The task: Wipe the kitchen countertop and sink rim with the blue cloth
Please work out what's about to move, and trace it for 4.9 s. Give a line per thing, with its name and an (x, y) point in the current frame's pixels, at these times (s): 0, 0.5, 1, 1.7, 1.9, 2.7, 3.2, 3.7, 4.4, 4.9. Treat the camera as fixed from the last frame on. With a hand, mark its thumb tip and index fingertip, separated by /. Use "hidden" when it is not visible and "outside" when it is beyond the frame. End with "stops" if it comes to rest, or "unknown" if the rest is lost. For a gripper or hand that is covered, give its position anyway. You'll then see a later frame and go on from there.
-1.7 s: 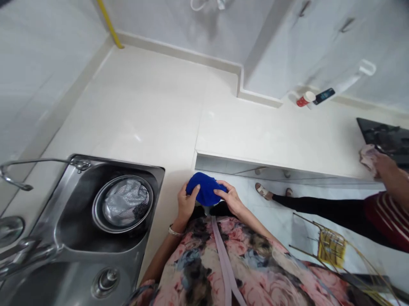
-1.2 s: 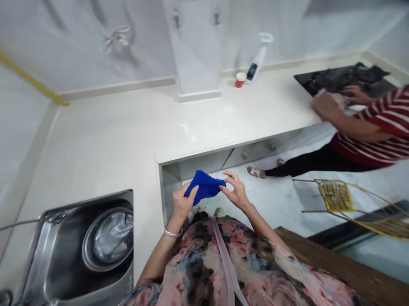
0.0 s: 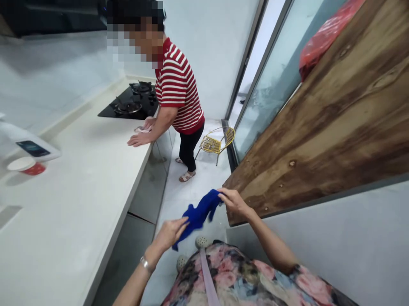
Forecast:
blue cloth: (199, 215) (200, 207) (190, 216) (169, 215) (162, 236) outside outside outside outside outside
left hand: (188, 219)/(188, 217) (191, 214)/(186, 213) (175, 219)/(170, 219) (142, 240)/(144, 236) (144, 246)/(148, 251) outside outside outside outside outside
right hand: (217, 191)/(215, 191) (213, 171)/(209, 168) (203, 190)/(208, 194) (200, 194)/(197, 195) (175, 219)/(171, 221) (88, 264)/(88, 255) outside unknown

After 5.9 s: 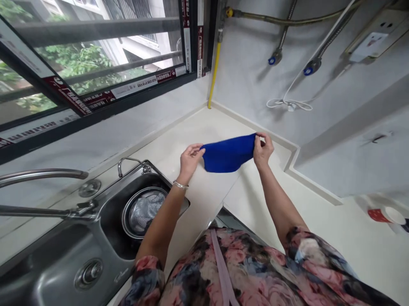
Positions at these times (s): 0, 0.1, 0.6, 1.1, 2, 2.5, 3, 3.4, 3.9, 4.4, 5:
blue cloth: (228, 154) (229, 146) (220, 181) (231, 182) (187, 144) (165, 156) (199, 187) (224, 168) (242, 144) (193, 139) (182, 176)
left hand: (204, 150)/(201, 146) (203, 149)/(201, 145) (198, 206)/(197, 201) (131, 284)/(117, 284) outside outside outside (120, 303)/(103, 303) outside outside/(95, 305) outside
right hand: (258, 135)/(255, 135) (259, 134)/(256, 133) (244, 186)/(244, 181) (221, 184)/(221, 173) (175, 149)/(176, 140) (158, 166)/(149, 161) (195, 201)/(182, 194) (219, 172)/(215, 164) (235, 143)/(241, 137) (185, 142)/(186, 134) (175, 187)/(165, 180)

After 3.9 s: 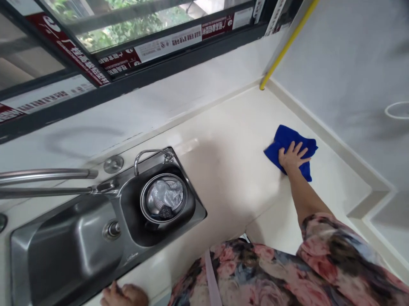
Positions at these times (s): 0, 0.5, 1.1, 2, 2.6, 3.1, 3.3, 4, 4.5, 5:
blue cloth: (291, 152) (228, 129) (204, 175) (301, 171) (295, 136) (241, 113) (222, 120) (201, 128) (240, 107) (279, 112)
left hand: (127, 283)/(113, 274) (127, 285)/(110, 273) (123, 287)/(115, 279) (158, 250)/(147, 234) (197, 168)/(195, 159) stops
right hand: (282, 148)/(293, 142) (216, 131)/(220, 120) (194, 186)/(186, 175) (292, 169)/(299, 159) (283, 127)/(295, 125) (227, 112)/(235, 104) (207, 121)/(214, 111) (195, 133)/(188, 127) (233, 104)/(232, 101) (275, 111)/(277, 108)

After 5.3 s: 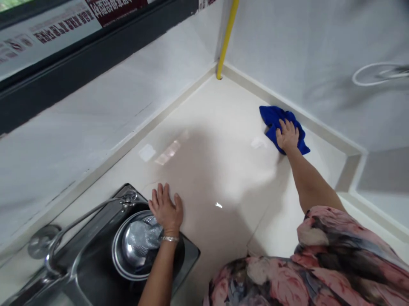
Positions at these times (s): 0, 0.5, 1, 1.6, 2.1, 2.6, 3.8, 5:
blue cloth: (284, 130) (297, 168) (283, 219) (313, 238) (323, 207) (260, 177) (195, 167) (233, 237)
left hand: (176, 194)/(167, 185) (177, 192)/(168, 181) (178, 190)/(168, 179) (181, 202)/(170, 188) (166, 262)/(159, 238) outside/(144, 286) outside outside
right hand: (277, 129)/(279, 119) (289, 167)/(293, 156) (271, 218)/(276, 202) (303, 237)/(305, 220) (309, 202)/(318, 189) (245, 180)/(253, 164) (184, 178)/(182, 161) (228, 246)/(220, 225)

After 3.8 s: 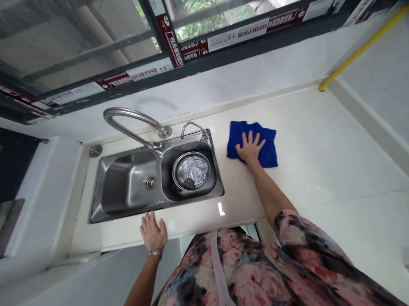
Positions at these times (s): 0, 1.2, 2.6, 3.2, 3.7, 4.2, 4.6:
blue cloth: (252, 143) (250, 202) (147, 223) (215, 210) (242, 181) (236, 148) (232, 126)
left hand: (160, 219)/(152, 212) (136, 221)/(130, 212) (119, 232)/(120, 221) (121, 227)/(123, 217) (126, 224)/(123, 217) (132, 222)/(123, 223) (133, 222)/(121, 224)
right hand: (240, 145)/(245, 134) (241, 205)/(244, 190) (146, 236)/(138, 229) (217, 224)/(206, 214) (239, 186)/(231, 175) (229, 151)/(227, 140) (222, 128)/(223, 119)

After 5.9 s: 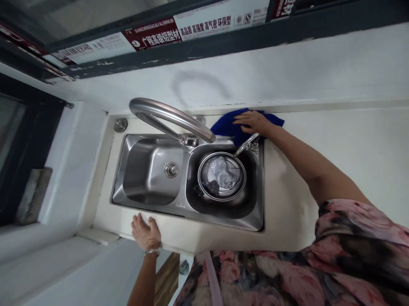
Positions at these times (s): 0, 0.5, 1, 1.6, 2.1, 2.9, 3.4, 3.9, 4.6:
blue cloth: (244, 126) (329, 142) (328, 186) (296, 204) (287, 175) (276, 151) (276, 194) (275, 177) (272, 161)
right hand: (240, 127)/(232, 124) (321, 139)/(322, 128) (320, 182)/(326, 172) (284, 198)/(284, 184) (281, 170)/(283, 155) (261, 150)/(260, 140) (261, 189)/(258, 183) (266, 171)/(263, 159) (258, 156)/(261, 144)

